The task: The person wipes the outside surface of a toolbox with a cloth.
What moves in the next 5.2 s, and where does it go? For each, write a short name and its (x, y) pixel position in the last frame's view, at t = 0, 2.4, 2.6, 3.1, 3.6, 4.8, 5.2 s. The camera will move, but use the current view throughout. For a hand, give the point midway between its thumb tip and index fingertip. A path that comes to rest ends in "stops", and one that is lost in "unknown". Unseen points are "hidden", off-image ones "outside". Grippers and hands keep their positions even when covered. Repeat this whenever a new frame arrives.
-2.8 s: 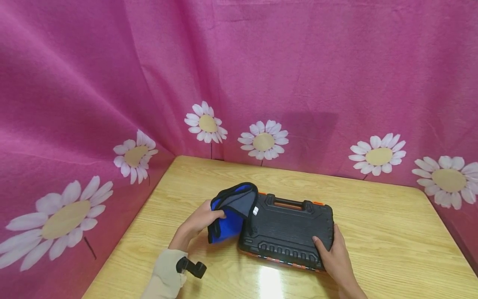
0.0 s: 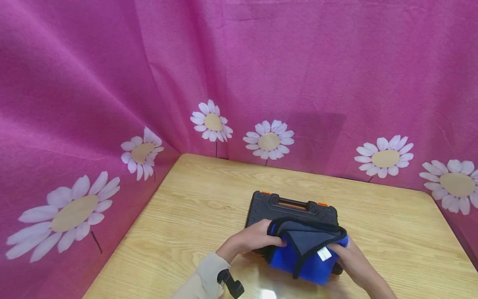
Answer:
blue cloth with black trim: (306, 249) (392, 238) (393, 239) (407, 243) (387, 240) (379, 251) (379, 251)
left hand: (290, 235) (296, 199) (295, 196) (297, 195) (297, 193) (295, 202) (294, 202)
right hand: (323, 228) (398, 222) (400, 222) (413, 230) (383, 238) (360, 250) (360, 249)

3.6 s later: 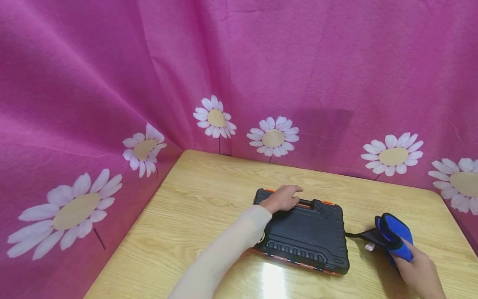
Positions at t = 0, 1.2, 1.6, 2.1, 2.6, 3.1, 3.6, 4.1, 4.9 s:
black and orange toolbox: (300, 231) (301, 230) (302, 230) (300, 229) (299, 227) (296, 226) (293, 225) (294, 217) (302, 201)
blue cloth with black trim: (394, 241) (386, 252) stops
left hand: (302, 191) (299, 200) (298, 200) (297, 200) (298, 193) (295, 192) (293, 191) (294, 184) (302, 176)
right hand: (390, 239) (366, 250) stops

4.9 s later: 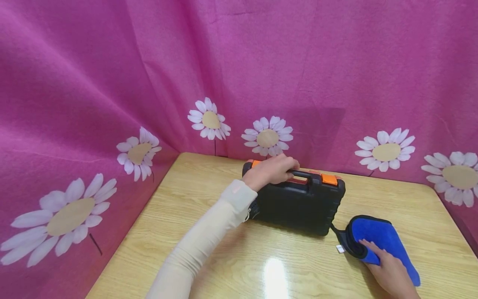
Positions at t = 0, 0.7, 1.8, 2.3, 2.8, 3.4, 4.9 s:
black and orange toolbox: (293, 199) (293, 202) (296, 218) (295, 219) (295, 217) (295, 220) (293, 225)
left hand: (296, 175) (293, 183) (288, 214) (288, 226) (291, 233) (291, 241) (292, 248)

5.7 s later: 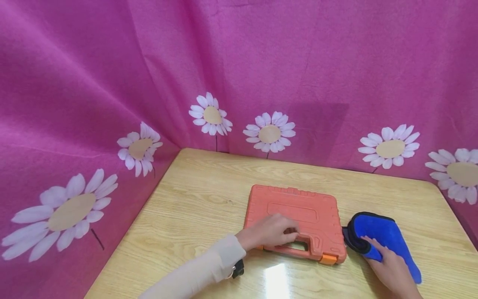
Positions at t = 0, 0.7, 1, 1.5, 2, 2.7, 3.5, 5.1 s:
blue cloth with black trim: (381, 243) (381, 243) (381, 243) (380, 236) (379, 232) (354, 215) (322, 196) (271, 199)
left hand: (299, 232) (256, 186) (254, 191) stops
right hand: (362, 243) (359, 240) (362, 240) (364, 236) (374, 222) (350, 201) (314, 187) (249, 194)

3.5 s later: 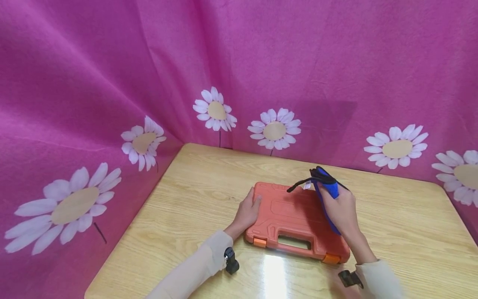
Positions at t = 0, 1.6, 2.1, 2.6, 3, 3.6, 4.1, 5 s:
blue cloth with black trim: (327, 195) (275, 197) (276, 197) (277, 198) (283, 198) (297, 199) (312, 202) (332, 208)
right hand: (319, 186) (252, 192) (254, 192) (255, 193) (260, 194) (273, 196) (286, 198) (304, 201)

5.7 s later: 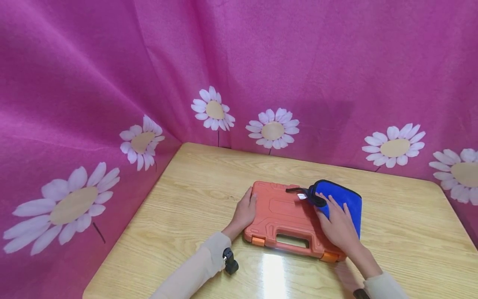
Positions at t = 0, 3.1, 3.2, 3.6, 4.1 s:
blue cloth with black trim: (338, 208) (284, 208) (287, 208) (304, 210) (325, 214)
right hand: (316, 198) (261, 205) (263, 205) (279, 206) (297, 207)

